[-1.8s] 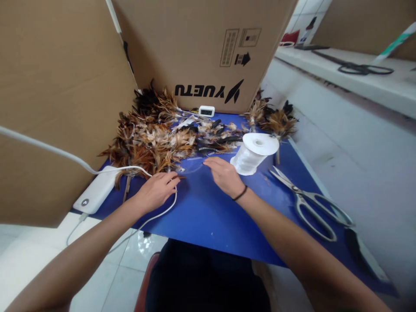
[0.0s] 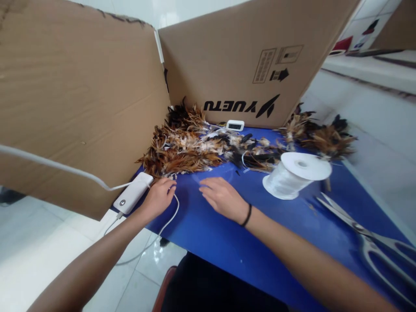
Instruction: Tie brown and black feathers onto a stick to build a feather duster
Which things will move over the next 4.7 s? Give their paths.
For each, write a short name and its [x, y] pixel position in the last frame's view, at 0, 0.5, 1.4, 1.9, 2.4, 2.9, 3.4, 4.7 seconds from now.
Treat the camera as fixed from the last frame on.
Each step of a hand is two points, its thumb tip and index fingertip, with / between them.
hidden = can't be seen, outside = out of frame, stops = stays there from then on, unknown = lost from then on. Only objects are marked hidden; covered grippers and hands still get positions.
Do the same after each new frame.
left hand: [174, 187]/[178, 184] [176, 179]/[176, 179] [182, 160]/[177, 159] [161, 166]/[156, 161] [176, 163]/[166, 159] [184, 153]/[182, 152] [170, 150]/[165, 152] [197, 152]/[200, 149]
right hand: [204, 194]/[199, 193] [212, 234]/[209, 237] [213, 232]/[209, 234] [213, 232]/[209, 234] [213, 231]/[208, 233] stops

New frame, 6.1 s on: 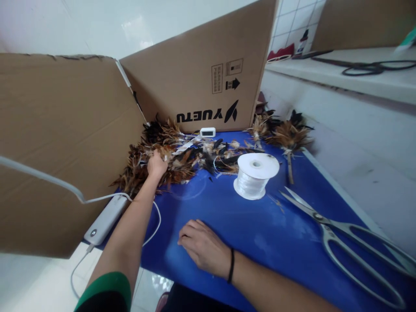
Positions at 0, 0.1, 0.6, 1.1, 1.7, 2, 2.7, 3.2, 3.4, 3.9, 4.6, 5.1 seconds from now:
bunch of black feathers: hidden hidden [175, 148] [156, 139] [165, 156] [169, 159] [185, 170] [192, 168] [196, 168] [199, 172] stops
white charging cable: [160, 219] [160, 219] [160, 219] [160, 219] [147, 206] [133, 222] [142, 222] stops
left hand: [167, 157]/[161, 150] [166, 156]/[164, 149] [178, 156]/[177, 156] [168, 145]/[165, 152] [174, 157]/[172, 160] [176, 158]/[175, 158] [189, 172]/[188, 174] [194, 175]/[191, 181] [199, 178]/[195, 182] [201, 179]/[197, 181] [199, 177]/[195, 179] [199, 176]/[198, 178]
right hand: [184, 246]/[178, 249] [184, 246]/[179, 248] [185, 245]/[180, 248] [184, 241]/[176, 244] [176, 218]/[177, 214] [166, 241]/[170, 239] [204, 186]/[203, 175] [205, 188]/[204, 186] [205, 188]/[205, 191] [232, 178]/[228, 171] [216, 185]/[216, 188] [209, 189]/[212, 193]

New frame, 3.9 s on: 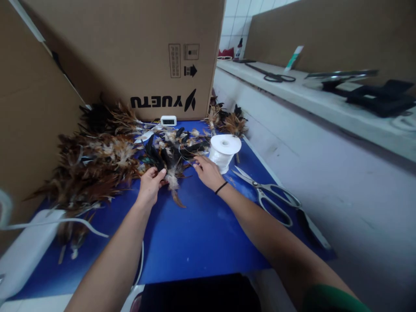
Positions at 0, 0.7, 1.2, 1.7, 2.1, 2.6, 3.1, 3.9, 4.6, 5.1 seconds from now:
bunch of black feathers: [164, 162] [163, 159] [166, 159] [169, 156] [175, 157] [176, 158] [175, 159] [175, 156] [173, 155] [183, 155]
single brown feather: [177, 198] [176, 197] [177, 198] [180, 197] [183, 200] [187, 197] [191, 193] hidden hidden hidden
left hand: [168, 170]/[163, 172] [165, 168]/[160, 171] [165, 167]/[163, 169] [174, 174]/[171, 179] [178, 177]/[172, 183] [175, 174]/[174, 177] [174, 173]/[171, 177] [174, 174]/[174, 175] [162, 168]/[160, 169] [176, 174]/[172, 171]
right hand: [196, 165]/[192, 159] [183, 173]/[183, 177] [176, 179]/[179, 182] [178, 175]/[178, 176] [180, 172]/[184, 177] [183, 168]/[187, 172] [181, 173]/[186, 168] [177, 177]/[179, 177] [181, 171]/[186, 168] [180, 170]/[185, 172]

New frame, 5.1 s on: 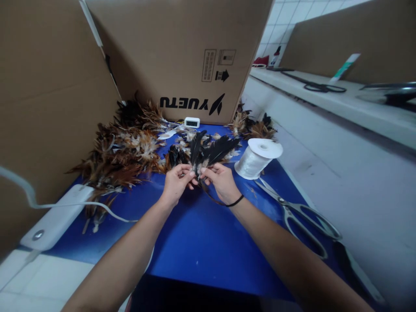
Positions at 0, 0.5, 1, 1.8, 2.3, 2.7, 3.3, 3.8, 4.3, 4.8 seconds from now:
left hand: [197, 173]/[192, 169] [200, 176]/[196, 175] [198, 177]/[198, 179] [195, 172]/[192, 174] [199, 174]/[195, 176] [197, 174]/[194, 175] [195, 174]/[192, 174] [194, 171]/[190, 171] [198, 174]/[195, 175] [200, 174]/[197, 175]

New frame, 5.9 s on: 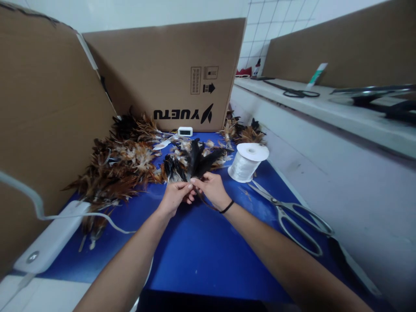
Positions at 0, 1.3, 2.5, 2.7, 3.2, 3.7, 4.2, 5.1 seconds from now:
bunch of black feathers: [199, 161] [193, 161] [199, 161] [199, 160] [199, 160] [183, 155] [180, 155] [199, 167]
left hand: [195, 185]/[196, 190] [193, 183]/[194, 189] [194, 184]/[195, 189] [194, 185]/[195, 189] [192, 183]/[192, 192] [186, 178]/[186, 182] [184, 176]/[185, 181] [201, 189]/[198, 198]
right hand: [190, 179]/[198, 185] [191, 178]/[198, 182] [193, 179]/[198, 181] [192, 179]/[198, 181] [192, 178]/[198, 182] [198, 198]/[203, 198] [205, 193]/[207, 195] [200, 185]/[201, 189]

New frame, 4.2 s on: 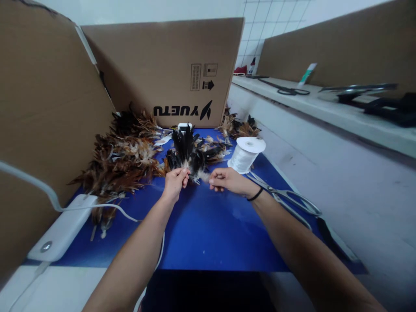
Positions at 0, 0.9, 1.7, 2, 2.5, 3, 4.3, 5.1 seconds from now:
bunch of black feathers: [185, 148] [203, 159] [206, 162] [200, 156] [186, 154] [183, 152] stops
left hand: [190, 168]/[190, 174] [205, 180]/[202, 188] [204, 180]/[202, 190] [198, 176]/[199, 183] [193, 170]/[194, 178] [192, 168]/[194, 175] stops
right hand: [209, 183]/[211, 185] [205, 175]/[205, 179] [205, 177]/[207, 181] [207, 174]/[205, 175] [214, 165]/[211, 160] [213, 151]/[218, 145] [221, 163]/[219, 164] [281, 105]/[278, 109]

